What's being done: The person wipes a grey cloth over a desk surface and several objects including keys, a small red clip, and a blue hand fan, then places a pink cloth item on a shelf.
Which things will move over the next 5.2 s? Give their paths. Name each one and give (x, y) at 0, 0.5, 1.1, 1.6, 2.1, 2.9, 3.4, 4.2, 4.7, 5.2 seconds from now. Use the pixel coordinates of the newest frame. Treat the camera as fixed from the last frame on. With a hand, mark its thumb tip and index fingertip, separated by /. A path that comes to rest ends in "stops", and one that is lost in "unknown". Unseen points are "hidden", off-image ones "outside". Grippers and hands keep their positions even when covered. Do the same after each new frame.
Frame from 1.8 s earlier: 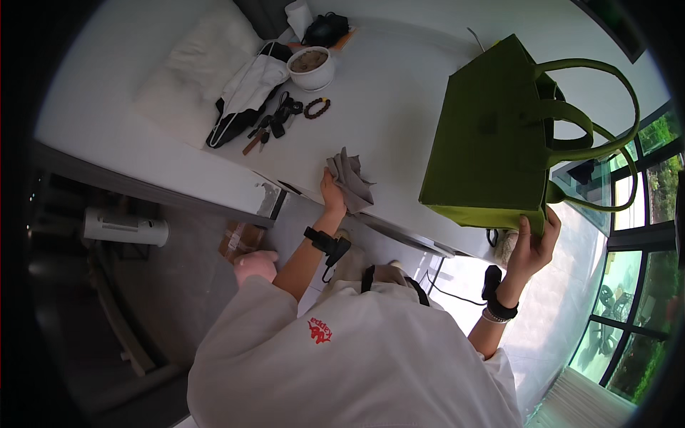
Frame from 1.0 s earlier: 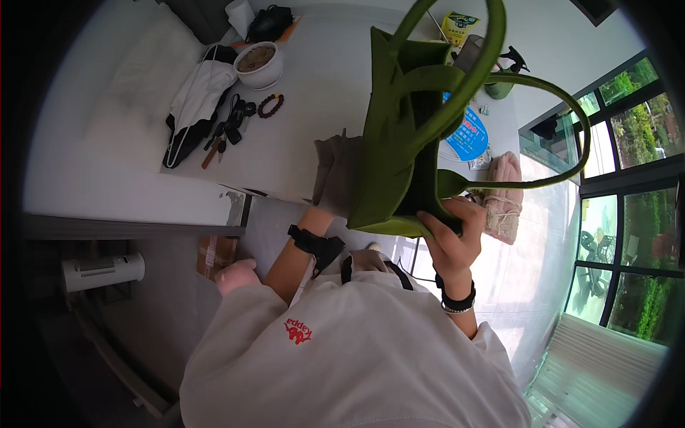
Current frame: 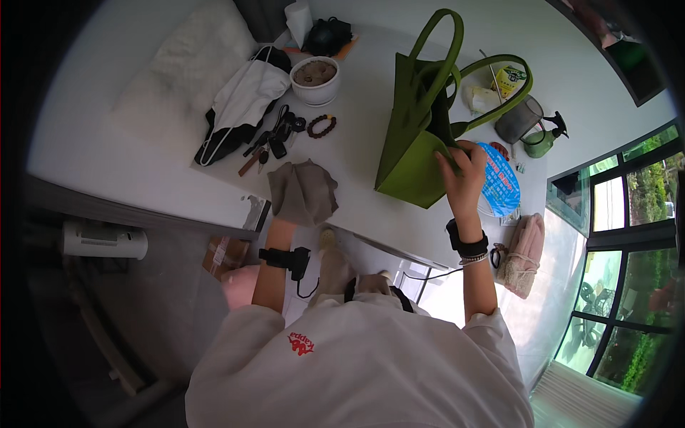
green felt tote bag: (420, 134) (393, 72) (377, 47) (364, 42) stops
grey cloth: (303, 193) (288, 185) (290, 188) (289, 189) (290, 187) (292, 194) (343, 113) (323, 110) (289, 145) (281, 158)
white plant pot with soil: (316, 79) (316, 79) (316, 79) (316, 79) (319, 82) (333, 93) (402, 125) (420, 85) (414, 50) (413, 47)
left hand: (312, 184)/(310, 166) (296, 176)/(297, 160) (293, 176)/(302, 166) (291, 177)/(301, 167) (291, 179)/(301, 165) (296, 178)/(309, 173) (351, 94)/(362, 89) (331, 94)/(337, 88) (290, 128)/(302, 127) (279, 140)/(291, 139)
right hand: (439, 154)/(446, 147) (406, 72)/(414, 66) (387, 53)/(393, 46) (372, 50)/(380, 36) (339, 86)/(340, 95) (362, 106)/(356, 107) (426, 145)/(420, 142) (437, 98)/(439, 101) (424, 56)/(426, 60) (423, 52)/(424, 57)

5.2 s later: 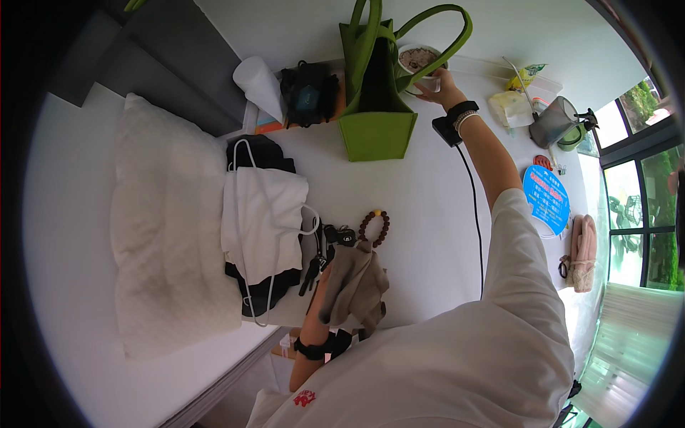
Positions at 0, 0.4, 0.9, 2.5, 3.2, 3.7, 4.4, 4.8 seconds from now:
grey cloth: (355, 287) (349, 289) (343, 283) (455, 269) (447, 280) (442, 261) (414, 292) (371, 306)
yellow tissue pack: (512, 108) (512, 108) (506, 107) (500, 293) (500, 301) (482, 318) (461, 170) (420, 108)
left hand: (343, 271)/(350, 256) (330, 293)/(325, 274) (345, 297)/(337, 276) (457, 266)/(453, 256) (447, 269)/(453, 257) (437, 266)/(439, 251) (421, 274)/(417, 256) (373, 331)/(358, 317)
right hand: (432, 69)/(429, 72) (439, 90)/(441, 95) (498, 118)/(507, 111) (473, 269)/(476, 247) (469, 282)/(482, 251) (458, 306)/(453, 291) (446, 151)/(436, 138) (399, 105)/(408, 89)

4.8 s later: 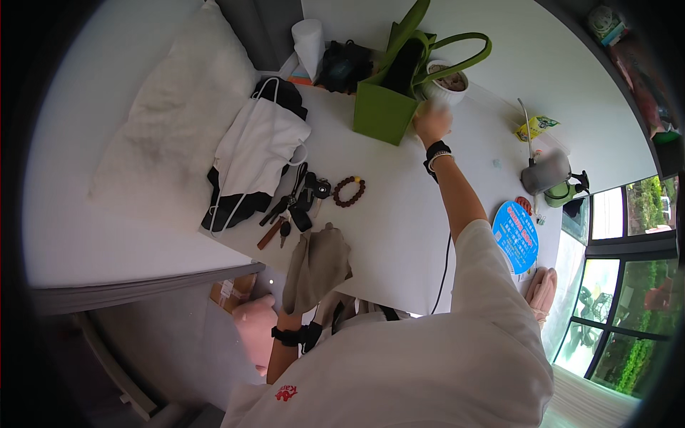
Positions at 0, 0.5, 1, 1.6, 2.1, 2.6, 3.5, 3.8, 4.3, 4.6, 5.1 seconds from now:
grey cloth: (318, 265) (305, 255) (304, 249) (306, 257) (306, 266) (274, 264) (263, 269) (271, 264) (346, 268) (394, 262) (396, 257)
brown bead bracelet: (349, 192) (349, 192) (349, 192) (349, 192) (349, 192) (343, 187) (353, 162) (353, 162) (353, 162) (353, 162) (359, 148)
key bunch with black and silver fob: (317, 188) (317, 188) (317, 188) (317, 188) (317, 188) (317, 188) (307, 194) (318, 197) (371, 195) (432, 187) (451, 228)
left hand: (310, 290)/(302, 271) (323, 252)/(321, 231) (317, 242)/(323, 220) (318, 252)/(322, 232) (305, 266)/(302, 246) (270, 290)/(264, 276) (267, 243)/(270, 242) (283, 229)/(283, 224) (371, 262)/(378, 243) (399, 241)/(408, 223) (366, 161)/(367, 152)
right hand: (412, 108)/(426, 98) (405, 142)/(405, 131) (413, 145)/(423, 132) (394, 130)/(408, 131) (407, 130)/(421, 128) (355, 194)/(351, 185) (322, 194)/(310, 180) (330, 195)/(317, 187) (381, 184)/(385, 178) (447, 181)/(441, 178) (469, 212)/(457, 215)

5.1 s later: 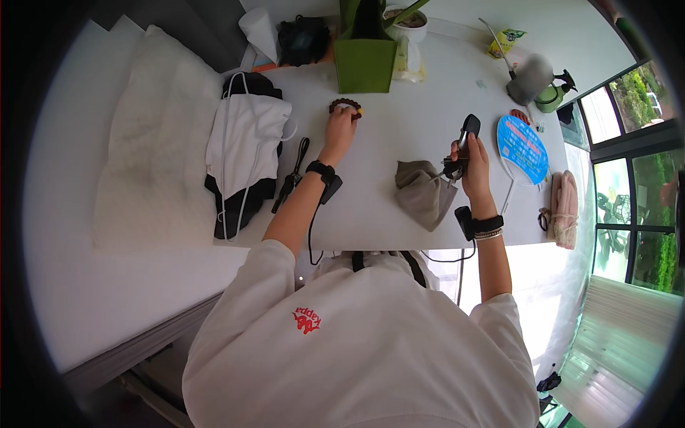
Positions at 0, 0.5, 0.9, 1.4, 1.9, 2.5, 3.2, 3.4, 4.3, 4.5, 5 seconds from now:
key bunch with black and silver fob: (460, 150) (369, 164) (342, 157) (339, 148) (337, 152) stops
black car key with black straps: (294, 177) (294, 177) (294, 177) (294, 177) (298, 180) (301, 184) (331, 164) (375, 160) (370, 156) (366, 159) (359, 148)
key with brown leather strap: (287, 213) (287, 213) (287, 213) (287, 213) (287, 213) (287, 213) (289, 215) (292, 207) (297, 206) (303, 214) (330, 202)
left hand: (355, 119)/(353, 110) (368, 175)/(371, 177) (346, 183)/(338, 170) (309, 198)/(300, 183) (295, 202)/(284, 188) (294, 202)/(286, 192) (300, 197)/(296, 185) (299, 205)/(293, 193) (302, 210)/(289, 188) (295, 204)/(289, 185) (330, 187)/(336, 170)
right hand: (471, 132)/(461, 139) (379, 139)/(369, 139) (344, 137)/(348, 138) (345, 127)/(353, 118) (337, 171)/(339, 152) (323, 190)/(321, 176) (360, 136)/(351, 134) (389, 128)/(379, 130) (366, 129)/(381, 118) (366, 153)/(379, 132) (354, 173)/(370, 138)

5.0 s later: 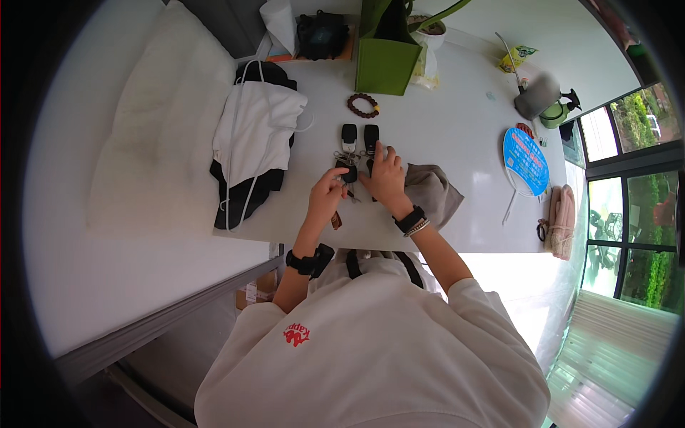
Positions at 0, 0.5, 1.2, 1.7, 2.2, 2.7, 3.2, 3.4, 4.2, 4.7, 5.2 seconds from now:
grey cloth: (433, 194) (445, 207) (454, 219) (462, 162) (470, 115) (461, 77) (472, 79) (472, 95) (470, 135) stops
key with brown leather strap: (340, 199) (390, 145) (387, 138) (376, 144) stops
small translucent pale-blue packet: (490, 95) (490, 95) (490, 95) (490, 95) (490, 95) (490, 95) (490, 95) (490, 95) (494, 117) (496, 117) (537, 141)
left hand: (340, 184)/(347, 168) (386, 145)/(394, 132) (390, 164)/(390, 145) (384, 168)/(380, 149) (377, 199)/(377, 185) (351, 228)/(346, 212) (349, 228)/(349, 216) stops
right hand: (363, 173)/(382, 139) (415, 210)/(429, 186) (421, 232)/(434, 203) (432, 165)/(442, 142) (438, 111)/(448, 96) (431, 69)/(440, 59) (442, 67)/(452, 60) (442, 85)/(453, 75) (493, 121)/(496, 111) (505, 118)/(495, 119) (542, 138)/(524, 137)

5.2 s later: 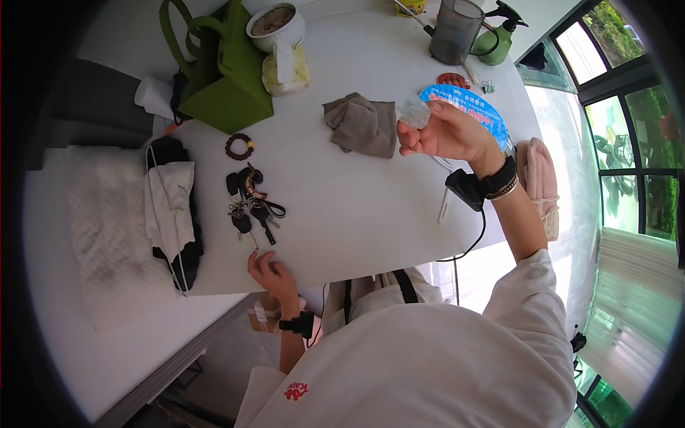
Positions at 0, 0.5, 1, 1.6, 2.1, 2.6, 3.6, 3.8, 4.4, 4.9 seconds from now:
grey cloth: (360, 125) (360, 125) (360, 125) (360, 125) (360, 125) (358, 127) (330, 25) (332, 24) (367, 46) (365, 118)
small translucent pale-blue packet: (414, 112) (383, 127) (384, 125) (359, 112) (298, 117) (292, 123) stops
left hand: (270, 262)/(271, 251) (272, 261)/(274, 251) (272, 260)/(275, 250) (278, 258)/(279, 251) (277, 258)/(278, 251) (281, 259)/(281, 252) (271, 270)/(276, 266) (271, 269)/(275, 266) (272, 261)/(274, 259) (278, 247)/(282, 246)
right hand: (433, 100)/(399, 112) (398, 128)/(386, 122) (391, 128)/(391, 120) (367, 116)/(367, 104) (302, 119)/(301, 104) (368, 143)/(349, 117) (321, 41)/(316, 25) (323, 38)/(318, 21) (353, 58)/(356, 37) (351, 128)/(355, 100)

